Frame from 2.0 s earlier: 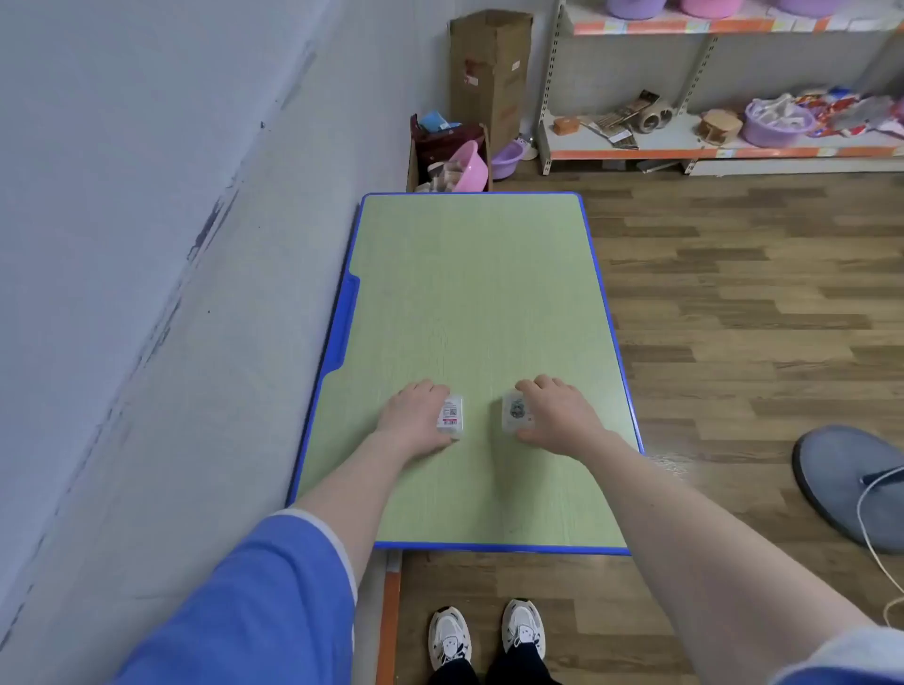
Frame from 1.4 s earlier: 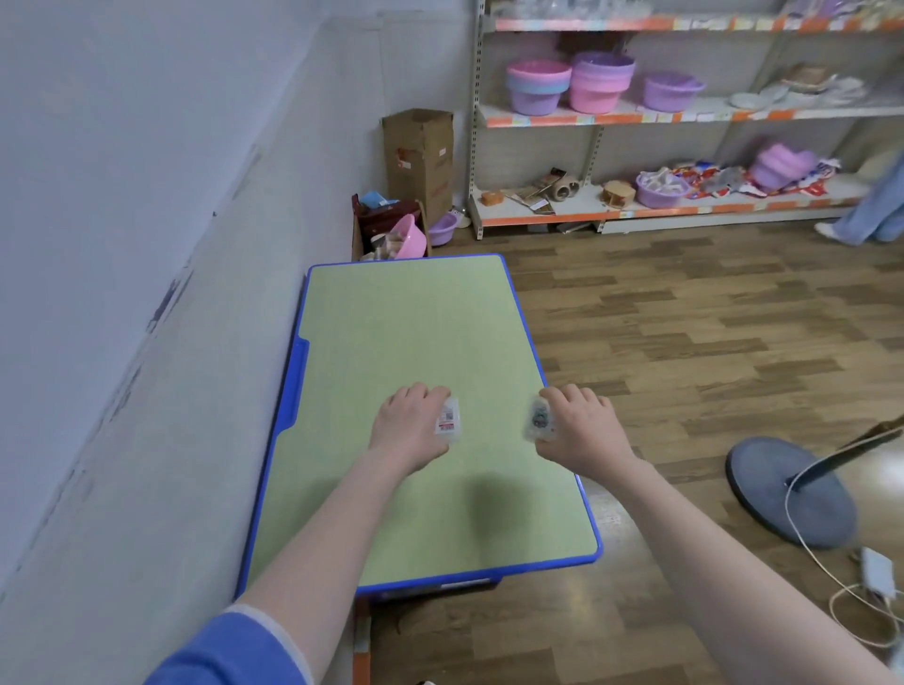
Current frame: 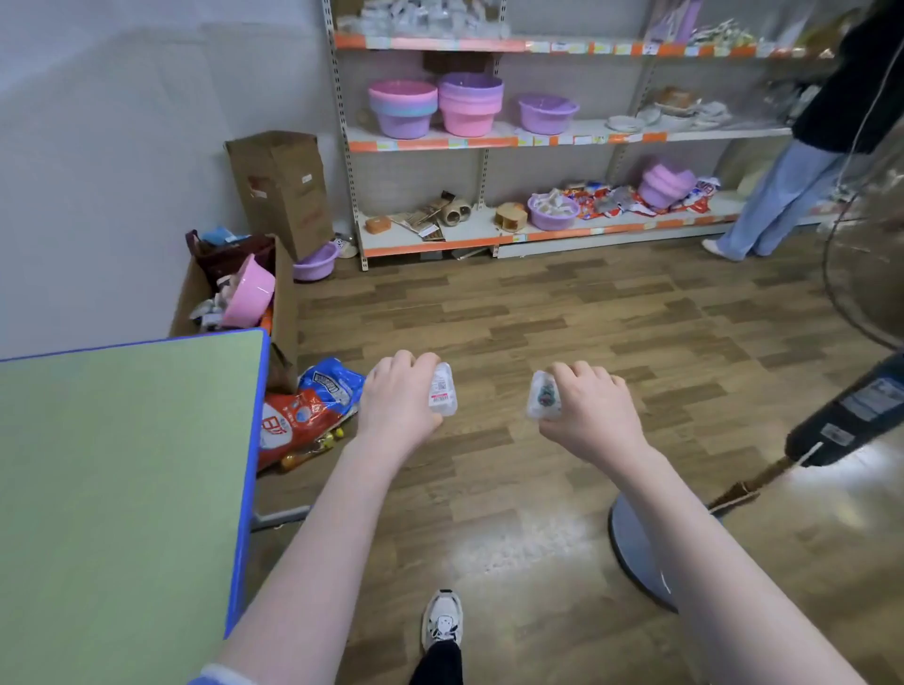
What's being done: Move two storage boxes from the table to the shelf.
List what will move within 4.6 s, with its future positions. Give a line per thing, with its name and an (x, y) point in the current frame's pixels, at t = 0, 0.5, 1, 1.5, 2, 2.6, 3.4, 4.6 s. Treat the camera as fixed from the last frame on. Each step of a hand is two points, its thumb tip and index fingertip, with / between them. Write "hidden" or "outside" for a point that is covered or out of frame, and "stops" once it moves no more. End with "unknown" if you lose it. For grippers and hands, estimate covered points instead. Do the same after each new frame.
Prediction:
small clear rectangular box with label: (441, 390) (486, 243) (550, 157) (559, 119) (562, 86) (591, 66) (567, 36) (525, 35)
small clear rectangular box with label: (545, 395) (564, 263) (596, 181) (595, 141) (593, 105) (613, 79) (591, 50) (566, 35)
left hand: (436, 405)/(435, 358) (485, 252)/(487, 220) (552, 167)/(550, 138) (562, 126)/(562, 101) (564, 93)/(564, 74) (593, 72)/(590, 55) (568, 44)/(565, 26) (529, 40)/(521, 30)
right hand: (547, 411)/(556, 382) (568, 268)/(575, 256) (602, 186)/(605, 169) (597, 146)/(602, 129) (594, 111)/(601, 93) (613, 85)/(621, 71) (596, 54)/(596, 40) (568, 30)/(566, 21)

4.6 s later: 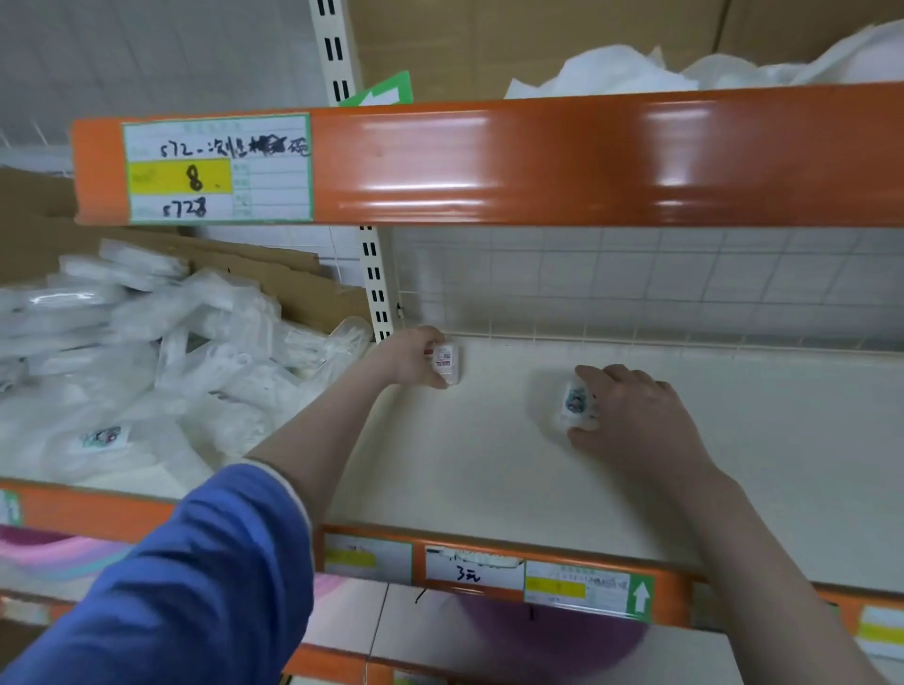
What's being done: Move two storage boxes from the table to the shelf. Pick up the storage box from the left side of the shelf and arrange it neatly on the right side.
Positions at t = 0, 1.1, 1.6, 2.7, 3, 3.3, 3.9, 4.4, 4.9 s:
small clear rectangular box with label: (579, 403) (556, 395) (502, 353) (480, 357) (490, 359) stops
small clear rectangular box with label: (181, 459) (181, 459) (181, 459) (181, 459) (181, 459) (181, 459) (181, 459) (181, 459) (164, 448)
clear cylindrical container with label: (92, 449) (92, 449) (92, 449) (92, 449) (92, 449) (92, 449) (92, 449) (92, 449) (109, 441)
left hand: (445, 386)/(440, 340) (411, 396)/(398, 344) (417, 420)/(392, 378) (387, 462)/(359, 424) (330, 485)/(294, 446) (273, 522)/(226, 475) (98, 498)/(51, 466) (81, 478)/(78, 439) (106, 469)/(98, 416)
right hand: (569, 414)/(574, 365) (543, 406)/(551, 361) (493, 376)/(500, 350) (477, 369)/(478, 338) (467, 435)/(467, 391) (433, 461)/(431, 414) (260, 454)/(269, 403) (182, 457)/(207, 425) (156, 445)/(180, 437)

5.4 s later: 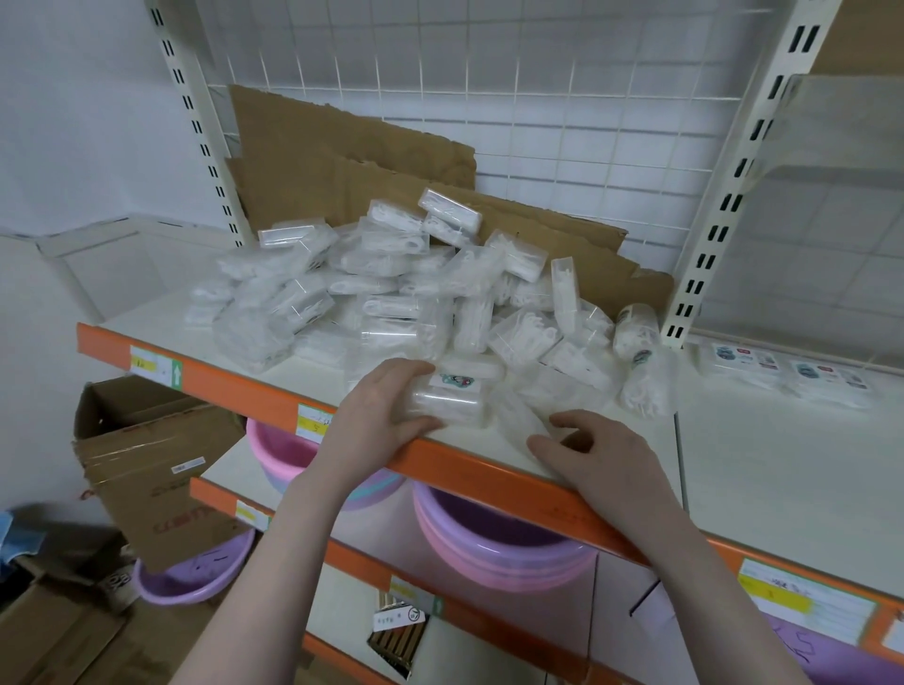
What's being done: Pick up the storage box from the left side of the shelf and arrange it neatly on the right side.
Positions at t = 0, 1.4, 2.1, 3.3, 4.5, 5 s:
small clear rectangular box with label: (523, 424) (611, 453) (899, 490) outside outside outside
clear cylindrical container with label: (448, 395) (505, 398) (719, 414) (866, 442) outside outside
left hand: (445, 423)/(433, 372) (519, 408)/(518, 353) (752, 431)/(730, 358) (876, 450)/(861, 387) outside outside
right hand: (535, 430)/(541, 415) (609, 471)/(620, 417) (901, 514)/(898, 447) outside outside outside

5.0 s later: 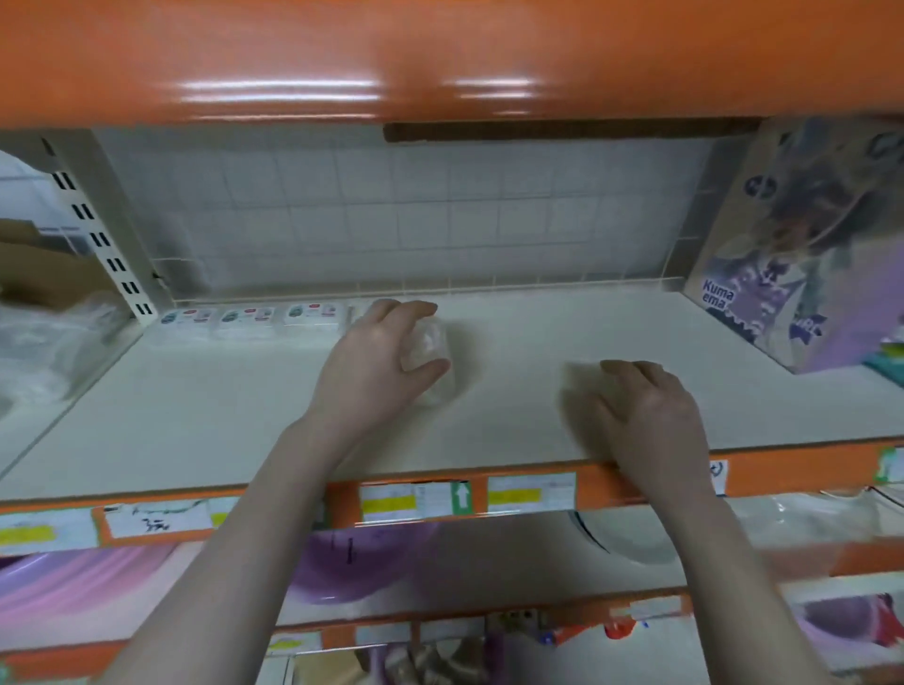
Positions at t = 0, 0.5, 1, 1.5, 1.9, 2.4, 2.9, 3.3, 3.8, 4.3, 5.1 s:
clear cylindrical container with label: (428, 359) (547, 332) (551, 336) (560, 336) (565, 337) (561, 333) (566, 332) (591, 290) (575, 289) (580, 286) (595, 291)
left hand: (443, 364)/(431, 308) (570, 331)/(545, 285) (578, 350)/(550, 292) (550, 331)/(574, 297) (564, 341)/(586, 288) (583, 327)/(573, 291) (560, 325)/(587, 299) (595, 276)/(607, 253) (583, 286)/(594, 259) (582, 277)/(598, 258) (587, 284)/(590, 245)
right hand: (591, 397)/(603, 381) (664, 357)/(660, 330) (644, 372)/(639, 357) (643, 373)/(636, 356) (643, 373)/(635, 354) (643, 378)/(638, 362) (642, 378)/(639, 367) (641, 379)/(638, 367) (643, 369)/(636, 361) (645, 368)/(637, 360) (651, 357)/(637, 340)

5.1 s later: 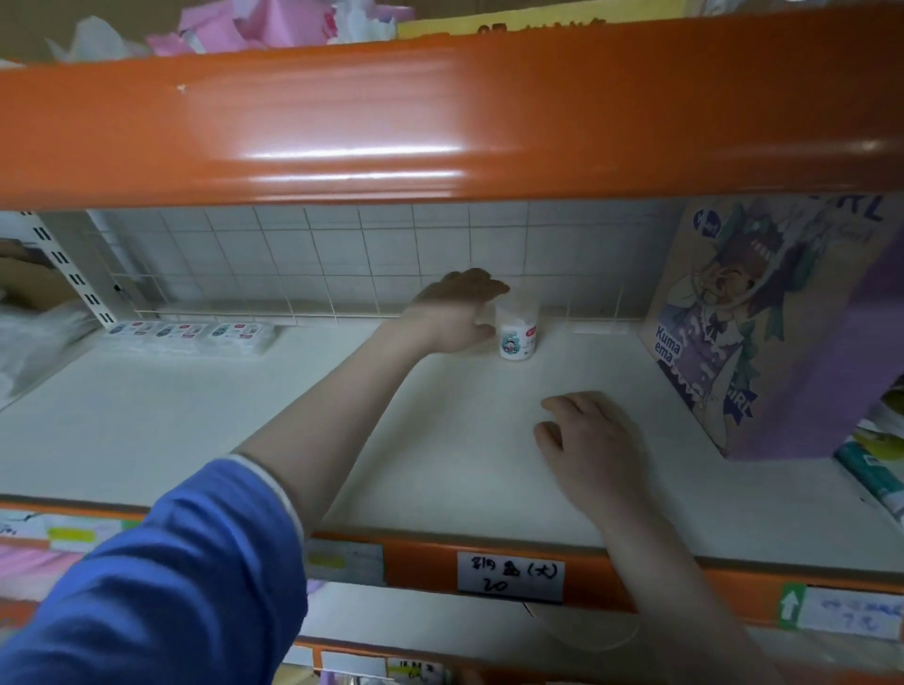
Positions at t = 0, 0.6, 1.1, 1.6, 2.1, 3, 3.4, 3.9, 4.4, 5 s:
left hand: (492, 325)/(506, 281) (273, 474)/(250, 435) outside outside outside outside outside outside outside outside
right hand: (543, 416)/(540, 393) (432, 473)/(438, 431) (99, 541)/(109, 492) outside outside outside outside outside outside outside

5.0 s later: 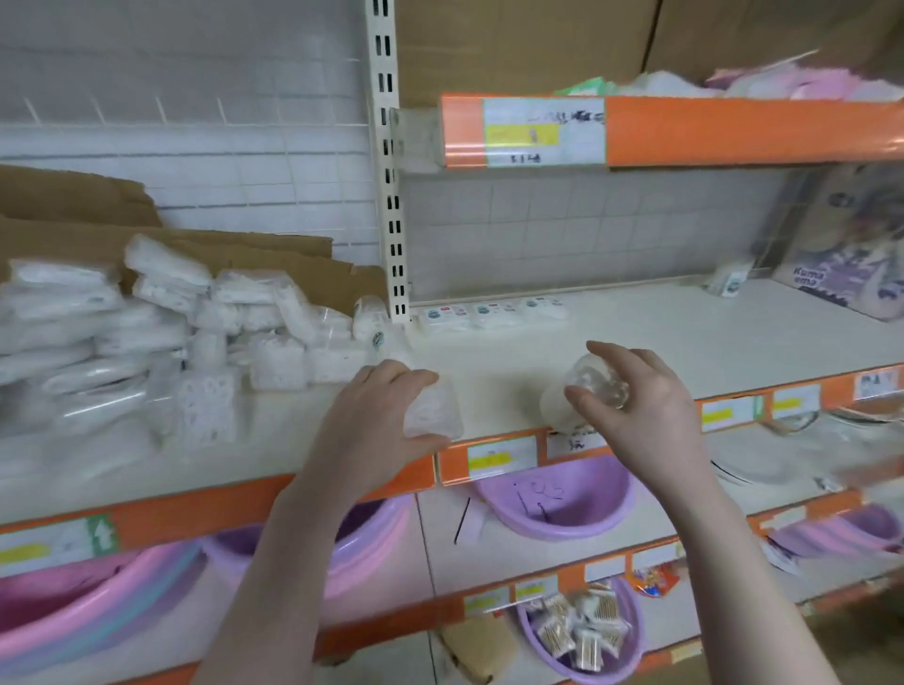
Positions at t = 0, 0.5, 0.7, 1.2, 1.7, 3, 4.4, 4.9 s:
small clear rectangular box with label: (431, 410) (628, 378) (619, 365) (613, 350) (622, 351) (634, 349) (593, 302) (589, 303)
clear cylindrical container with label: (582, 393) (761, 363) (739, 346) (696, 311) (689, 306) (700, 309) (730, 310) (734, 312)
left hand: (453, 444)/(434, 380) (664, 403)/(606, 358) (641, 390)/(612, 339) (630, 362)/(604, 325) (636, 373)/(608, 335) (646, 365)/(629, 341) (602, 310)/(584, 293) (599, 315)/(581, 292)
right hand: (571, 392)/(583, 345) (750, 361)/(754, 320) (730, 343)/(732, 308) (690, 305)/(688, 278) (682, 302)/(672, 277) (691, 303)/(679, 281) (717, 299)/(707, 273) (724, 301)/(714, 277)

